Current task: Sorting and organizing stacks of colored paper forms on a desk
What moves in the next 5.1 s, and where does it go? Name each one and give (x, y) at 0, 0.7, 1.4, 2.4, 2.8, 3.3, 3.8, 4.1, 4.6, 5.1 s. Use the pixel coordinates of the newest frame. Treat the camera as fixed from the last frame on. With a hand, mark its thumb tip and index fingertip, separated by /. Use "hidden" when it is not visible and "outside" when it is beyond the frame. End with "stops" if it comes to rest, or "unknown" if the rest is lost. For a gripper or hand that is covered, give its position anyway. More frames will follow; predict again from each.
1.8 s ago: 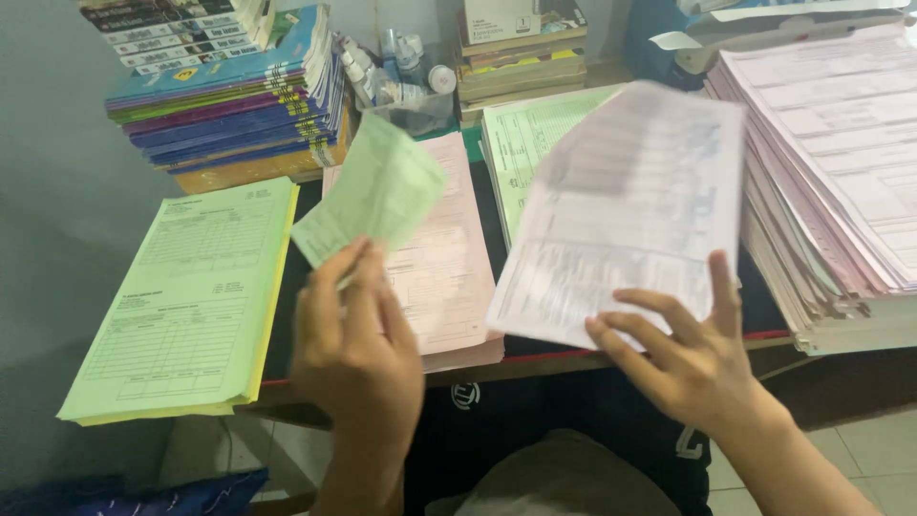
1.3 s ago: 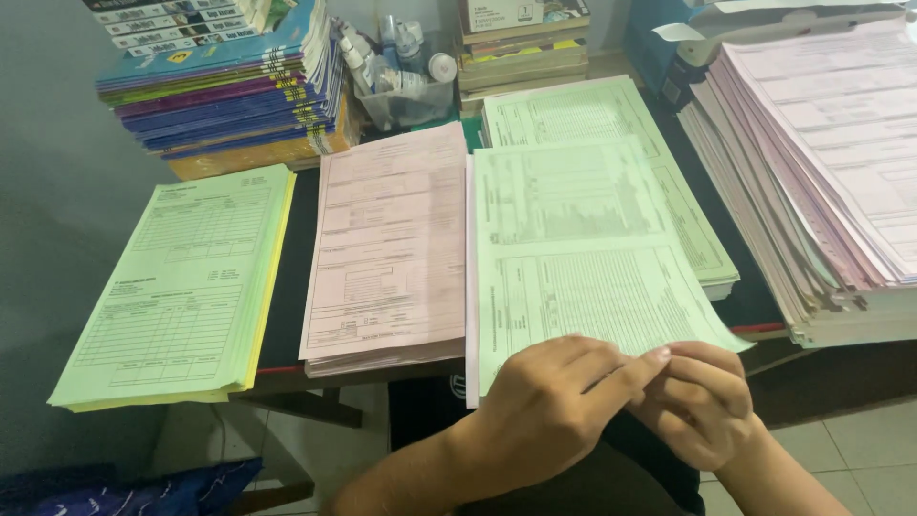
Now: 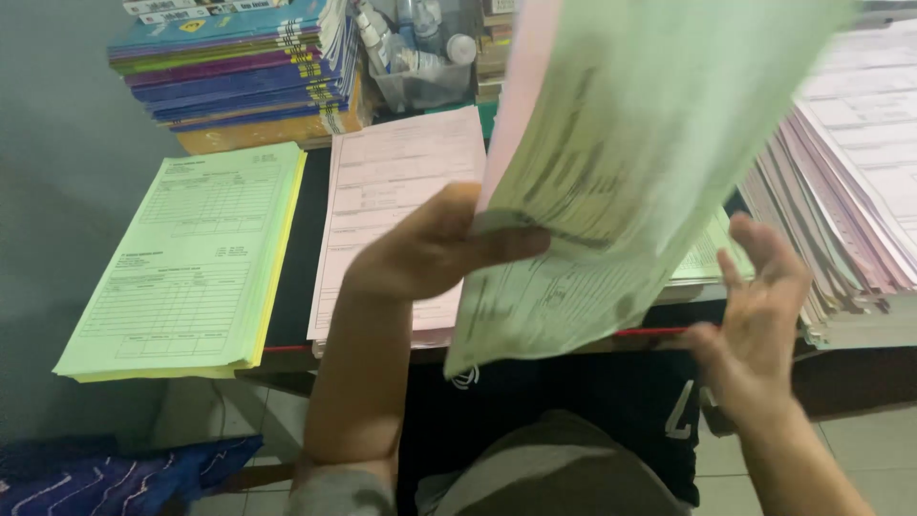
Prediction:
green form with dense tables: (630, 165) (694, 100) (628, 149) (612, 171) stops
left hand: (536, 238)/(551, 216) (591, 86)/(570, 61) (538, 124)/(534, 138) (541, 115)/(500, 103) (546, 105)/(497, 99) (537, 101)/(493, 99) (548, 116)/(501, 115) (532, 128)/(481, 111) (541, 207)/(485, 144) (230, 336)/(185, 296)
right hand: (683, 331)/(765, 240) (767, 142)/(773, 144) (720, 156)/(730, 138) (641, 103)/(687, 99) (655, 83)/(689, 77) (664, 150)/(725, 106) (722, 236)/(736, 200) (724, 240)/(748, 202) (744, 249)/(748, 222) outside

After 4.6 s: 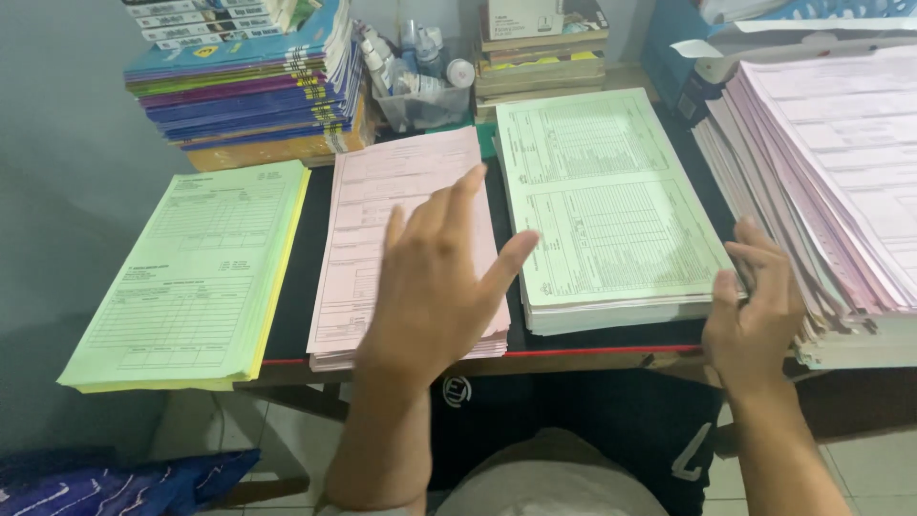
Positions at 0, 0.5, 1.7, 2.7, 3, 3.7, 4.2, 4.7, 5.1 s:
green form with two grid tables: (191, 268) (191, 268) (301, 123) (600, 278) (569, 362) (690, 126) (649, 125) (658, 107) (656, 130)
pale pink form: (848, 151) (848, 151) (708, 211) (494, 228) (745, 403) (495, 47) (450, 53) (457, 50) (462, 47)
left hand: (528, 234)/(478, 175) (232, 354)/(191, 314) (280, 279)/(302, 232) (424, 311)/(435, 284) (469, 268)/(502, 253) (566, 130)/(571, 116) (522, 111)/(529, 84) (517, 95)/(496, 35) (536, 124)/(543, 93)
right hand: (727, 276)/(732, 250) (899, 258)/outside (698, 298)/(683, 285) (652, 393)/(669, 383) (606, 451)/(595, 459) (726, 186)/(832, 182) (699, 151)/(733, 108) (793, 73)/(814, 51) (822, 89)/(853, 73)

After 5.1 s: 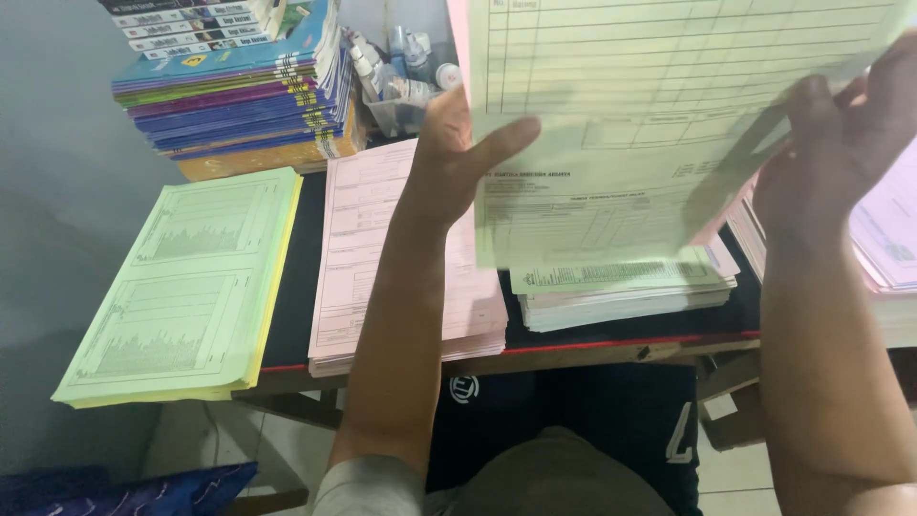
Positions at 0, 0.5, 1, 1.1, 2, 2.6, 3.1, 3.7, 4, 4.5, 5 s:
green form with two grid tables: (652, 122) (714, 131) (631, 128) (664, 102) (653, 115) (612, 141) (594, 194) (598, 198) (597, 194) stops
pale pink form: (458, 43) (621, 48) (457, 43) hidden hidden hidden hidden hidden hidden hidden hidden
left hand: (536, 118)/(540, 88) (539, 117)/(530, 35) (529, 81)/(508, 68) (544, 96)/(526, 50) (553, 79)/(519, 77) (523, 123)/(512, 125) (495, 139)/(482, 129) (527, 145)/(488, 135) (518, 132)/(483, 119) (529, 131)/(493, 117) (597, 338)/(623, 195)
right hand: (811, 78)/(841, 61) (843, 94)/(856, 100) (688, 112)/(738, 60) (730, 66)/(768, 75) (736, 110)/(760, 84) (689, 144)/(703, 120) (654, 171)/(708, 139) (629, 143)/(672, 141) (633, 114)/(664, 124) (639, 85)/(646, 110) (564, 95)/(560, 94)

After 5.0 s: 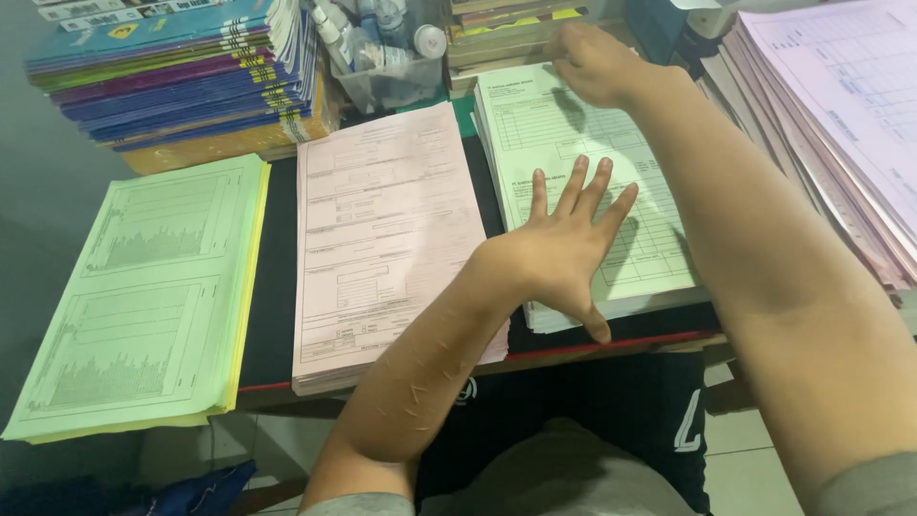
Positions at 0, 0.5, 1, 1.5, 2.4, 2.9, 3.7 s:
left hand: (605, 344)/(633, 181) (630, 306)/(629, 161) (562, 145)/(485, 118) (571, 144)/(484, 147) (554, 127)/(471, 115) (491, 104)/(457, 93) (490, 89)/(477, 79)
right hand: (558, 59)/(554, 58) (552, 61)/(558, 44) (718, 170)/(747, 137) (740, 213)/(727, 184) (724, 231)/(739, 184) (643, 79)/(679, 59) (617, 102)/(659, 53)

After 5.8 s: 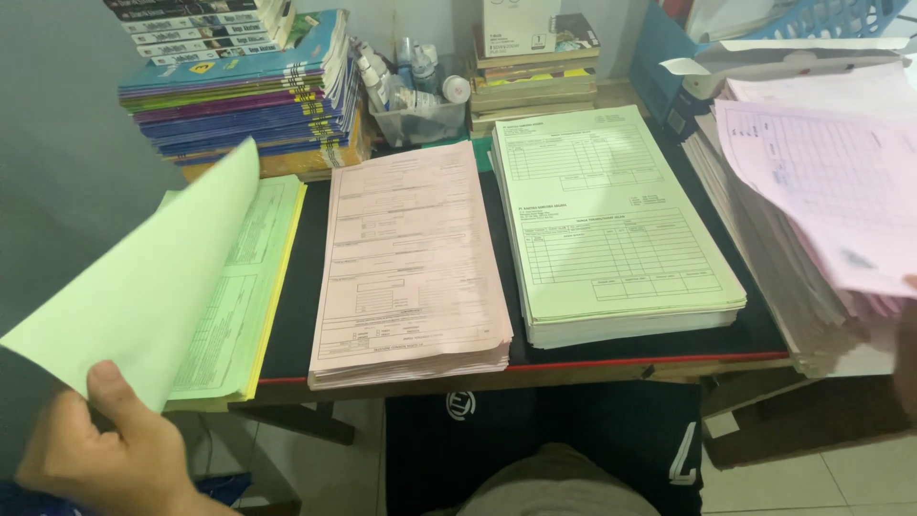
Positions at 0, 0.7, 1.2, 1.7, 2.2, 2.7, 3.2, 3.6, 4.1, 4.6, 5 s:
green form with dense text columns: (158, 287) (542, 247) (565, 285) (528, 352) (544, 254) (681, 154) (661, 124) (653, 127) (651, 134) (627, 152) (610, 201)
lilac-pink form with blue print: (831, 193) (677, 283) (685, 272) (560, 266) (490, 136) hidden hidden hidden hidden hidden hidden
left hand: (97, 360)/(109, 405) (608, 344)/(632, 304) (525, 378)/(486, 309) (354, 297)/(446, 262) (444, 274)/(453, 241) (558, 71)/(547, 20) (553, 107)/(528, 91) (545, 110)/(535, 102) (533, 127)/(515, 112) (538, 145)/(522, 130) (529, 191)/(512, 187)
right hand: (876, 306)/(885, 286) (645, 354)/(653, 357) (649, 377)/(667, 371) (575, 443)/(575, 436) (656, 425)/(680, 310) (854, 106)/(890, 101) (738, 157)/(735, 142) (712, 174)/(721, 156) (716, 171)/(725, 169) (705, 137)/(720, 126) (678, 172)/(689, 158)

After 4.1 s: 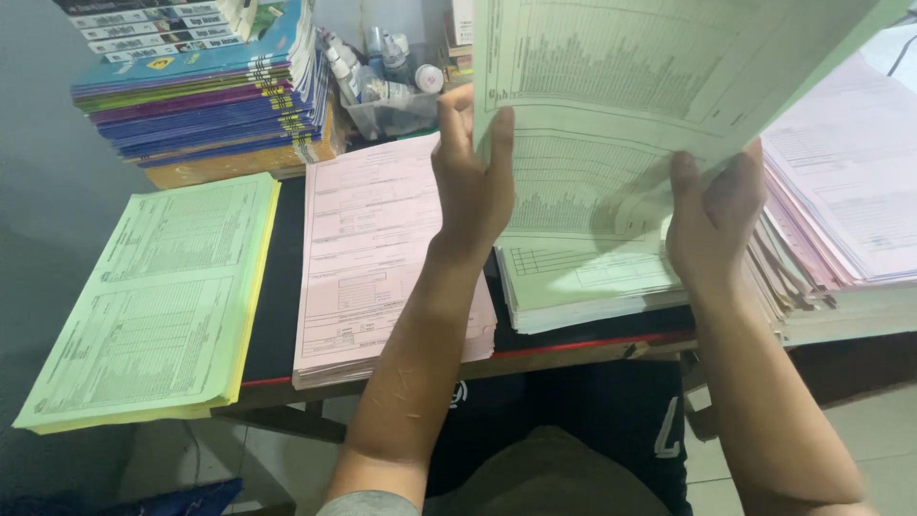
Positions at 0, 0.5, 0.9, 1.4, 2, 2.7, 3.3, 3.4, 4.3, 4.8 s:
green form with dense text columns: (623, 115) (601, 134) (588, 184) (576, 183) (579, 187) (587, 188) stops
left hand: (505, 111)/(487, 97) (513, 131)/(497, 116) (507, 178)/(490, 175) (482, 146)/(453, 138) (499, 131)/(462, 120) (503, 143)/(463, 137) (526, 137)/(488, 129) (534, 141)/(483, 145) (531, 99)/(505, 113) (524, 94)/(501, 111)
right hand: (688, 150)/(697, 148) (677, 116)/(691, 105) (652, 153)/(663, 139) (670, 154)/(684, 147) (616, 116)/(633, 100) (698, 228)/(703, 198) (641, 293)/(686, 205) (644, 295)/(683, 206) (636, 303)/(677, 210) (639, 299)/(683, 199)

